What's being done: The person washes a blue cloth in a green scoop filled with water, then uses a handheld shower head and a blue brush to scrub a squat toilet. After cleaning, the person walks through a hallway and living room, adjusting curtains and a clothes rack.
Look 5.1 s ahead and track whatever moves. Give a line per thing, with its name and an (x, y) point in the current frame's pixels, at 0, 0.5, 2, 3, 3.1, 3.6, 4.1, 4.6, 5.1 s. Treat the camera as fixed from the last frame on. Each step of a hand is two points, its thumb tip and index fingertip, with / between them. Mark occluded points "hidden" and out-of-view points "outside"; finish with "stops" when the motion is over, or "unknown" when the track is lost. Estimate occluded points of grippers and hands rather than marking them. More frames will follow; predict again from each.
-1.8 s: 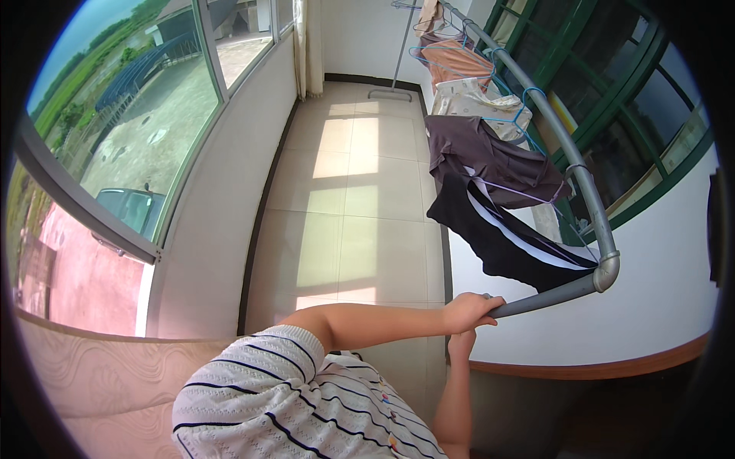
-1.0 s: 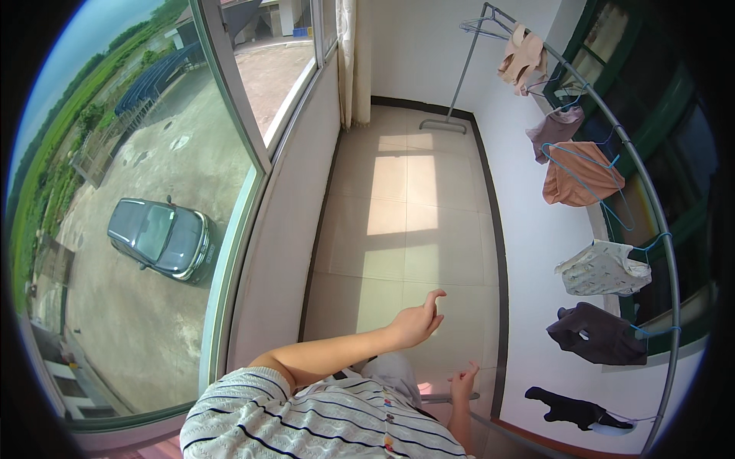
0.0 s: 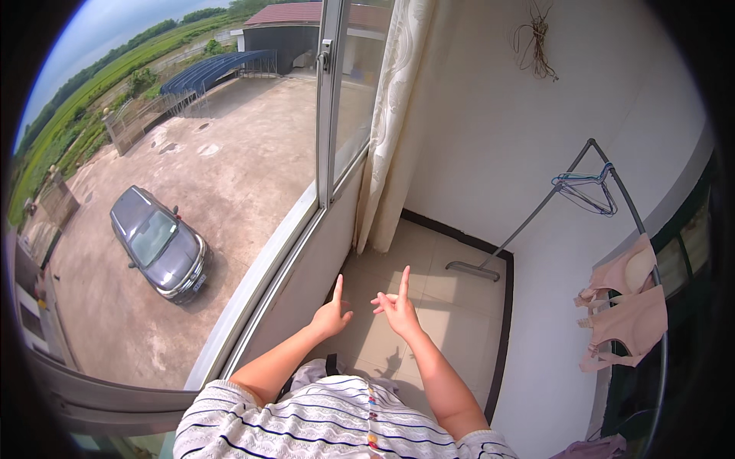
cream patterned curtain: (400, 120) (401, 89) hidden hidden hidden hidden hidden hidden hidden
left hand: (351, 316)/(339, 279) (368, 221)/(361, 203) unknown
right hand: (382, 296)/(412, 270) (396, 102)/(411, 91) unknown

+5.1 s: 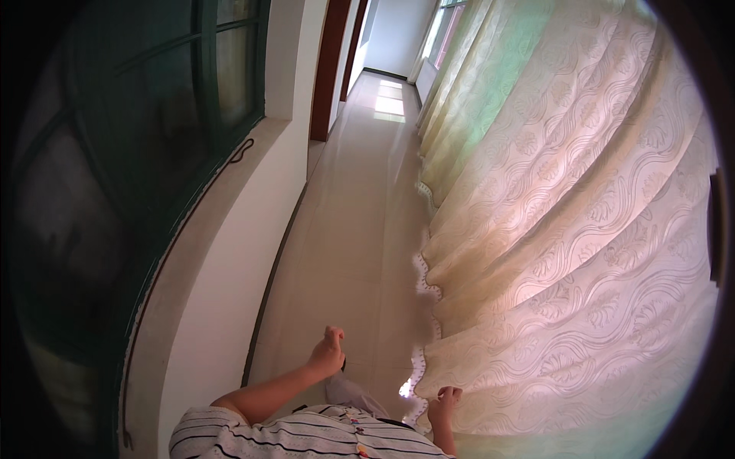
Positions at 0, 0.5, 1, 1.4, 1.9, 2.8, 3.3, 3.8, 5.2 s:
left hand: (341, 349)/(341, 337) (311, 211)/(306, 208) (384, 136)/(388, 134) (364, 117)/(367, 116) (393, 89)/(392, 86) (385, 74)/(384, 71) (392, 68)/(392, 69) (393, 60)/(394, 59) (425, 48)/(425, 46)
right hand: (437, 400)/(441, 390) (375, 179)/(384, 180) (425, 174)/(431, 173) (398, 103)/(396, 99) (415, 100)/(417, 100) (409, 77)/(410, 75) (405, 66)/(405, 64) (408, 63)/(411, 65) (424, 51)/(425, 52)

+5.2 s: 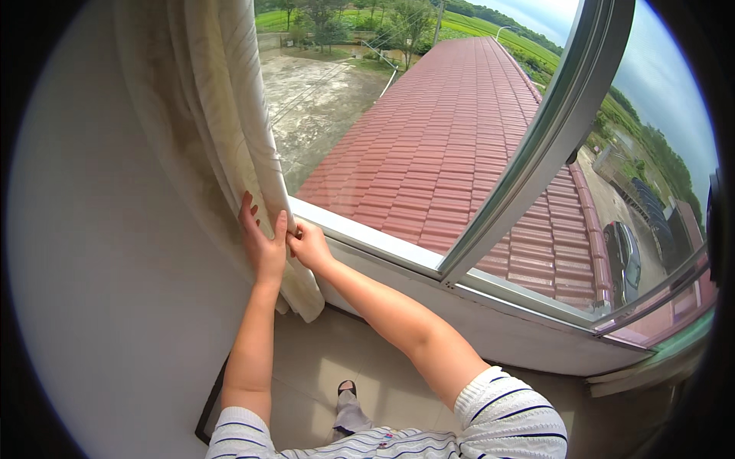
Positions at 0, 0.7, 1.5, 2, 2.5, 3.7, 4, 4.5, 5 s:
cream patterned curtain: (224, 143) (631, 292) (691, 338) (681, 349) (681, 349) (681, 349) (681, 349) hidden hidden
cream patterned curtain: (649, 367) (649, 367) (649, 367) (672, 332) (685, 329) (676, 327) stops
left hand: (287, 217)/(255, 197) (651, 300)/(663, 288) unknown
right hand: (287, 233)/(288, 229) (626, 334)/(623, 335) (674, 359)/(674, 355) (671, 350)/(674, 350) (668, 356)/(672, 352) (635, 409)/(644, 397) (643, 432)/(648, 427) unknown

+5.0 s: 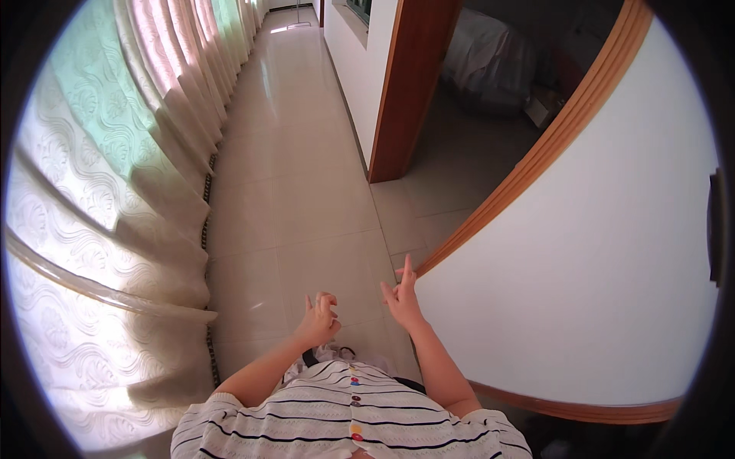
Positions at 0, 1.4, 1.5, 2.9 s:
blue cloth: hidden (571, 131) (571, 131) (597, 143)
left hand: (333, 320)/(335, 304) (495, 105)/(496, 98) (508, 105)/(510, 99) (592, 138)/(599, 143)
right hand: (388, 287)/(411, 257) (521, 110)/(519, 117) (527, 113)/(527, 119) (591, 153)/(594, 156)

